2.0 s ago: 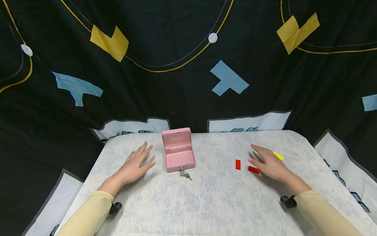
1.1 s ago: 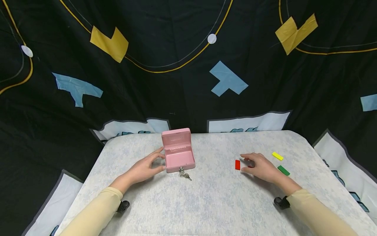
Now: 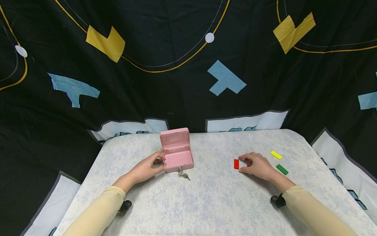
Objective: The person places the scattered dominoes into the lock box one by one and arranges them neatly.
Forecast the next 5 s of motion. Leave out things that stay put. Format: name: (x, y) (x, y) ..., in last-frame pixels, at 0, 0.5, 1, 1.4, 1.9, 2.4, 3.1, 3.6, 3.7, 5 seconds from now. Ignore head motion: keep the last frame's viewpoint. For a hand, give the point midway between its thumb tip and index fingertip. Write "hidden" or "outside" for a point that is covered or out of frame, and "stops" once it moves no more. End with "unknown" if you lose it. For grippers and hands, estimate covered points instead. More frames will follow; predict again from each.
red domino: (236, 164) (236, 164) (236, 164) (236, 164) (236, 164) (236, 164) (236, 163) (235, 162) (233, 161) (198, 154)
right hand: (234, 163) (233, 164) (233, 164) (233, 164) (233, 164) (233, 164) (233, 164) (231, 163) (229, 161) (195, 153)

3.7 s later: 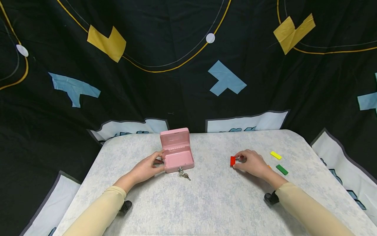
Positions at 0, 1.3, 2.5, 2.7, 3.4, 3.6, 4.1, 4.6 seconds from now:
red domino: (233, 161) (198, 154) (175, 155) (173, 156) (168, 159) stops
right hand: (229, 161) (195, 153) (174, 155) (172, 156) (166, 159) stops

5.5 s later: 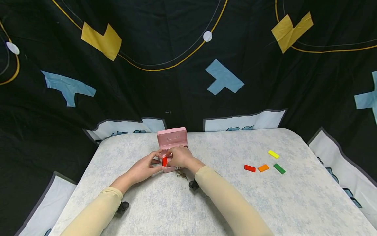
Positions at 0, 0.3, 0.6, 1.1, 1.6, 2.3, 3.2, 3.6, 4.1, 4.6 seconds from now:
right hand: (163, 160) (165, 157) (167, 156) (174, 154) (188, 154) (208, 152) (239, 152) (253, 151) (266, 152) (272, 155)

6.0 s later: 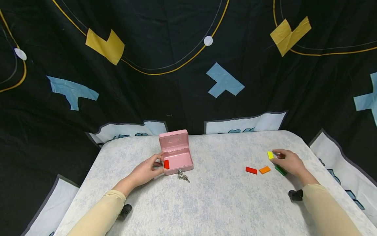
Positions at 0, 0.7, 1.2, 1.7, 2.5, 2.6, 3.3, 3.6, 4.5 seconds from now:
yellow domino: (270, 155) (270, 156) (270, 156) (270, 156) (270, 156) (270, 156) (269, 154) (263, 152) (242, 150)
right hand: (266, 155) (265, 156) (266, 156) (265, 156) (265, 157) (265, 157) (264, 155) (258, 152) (238, 151)

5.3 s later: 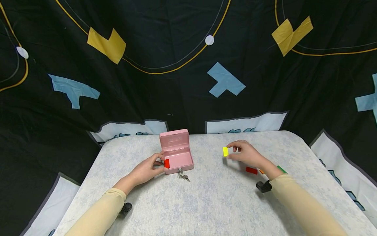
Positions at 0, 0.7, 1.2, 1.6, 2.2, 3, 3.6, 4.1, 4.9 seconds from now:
yellow domino: (226, 151) (215, 153) (208, 154) (202, 154) (194, 154) (182, 154) (175, 155) (172, 159) (172, 162)
right hand: (222, 152) (212, 153) (205, 154) (199, 154) (192, 154) (180, 153) (172, 155) (169, 159) (169, 162)

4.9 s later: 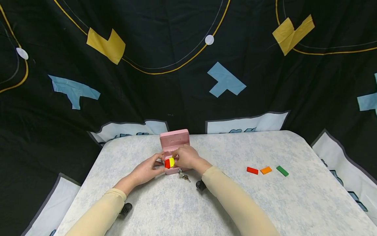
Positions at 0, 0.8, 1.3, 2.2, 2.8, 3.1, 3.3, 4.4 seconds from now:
right hand: (170, 162) (170, 162) (169, 162) (179, 155) (206, 155) (227, 157) (237, 158) (272, 168)

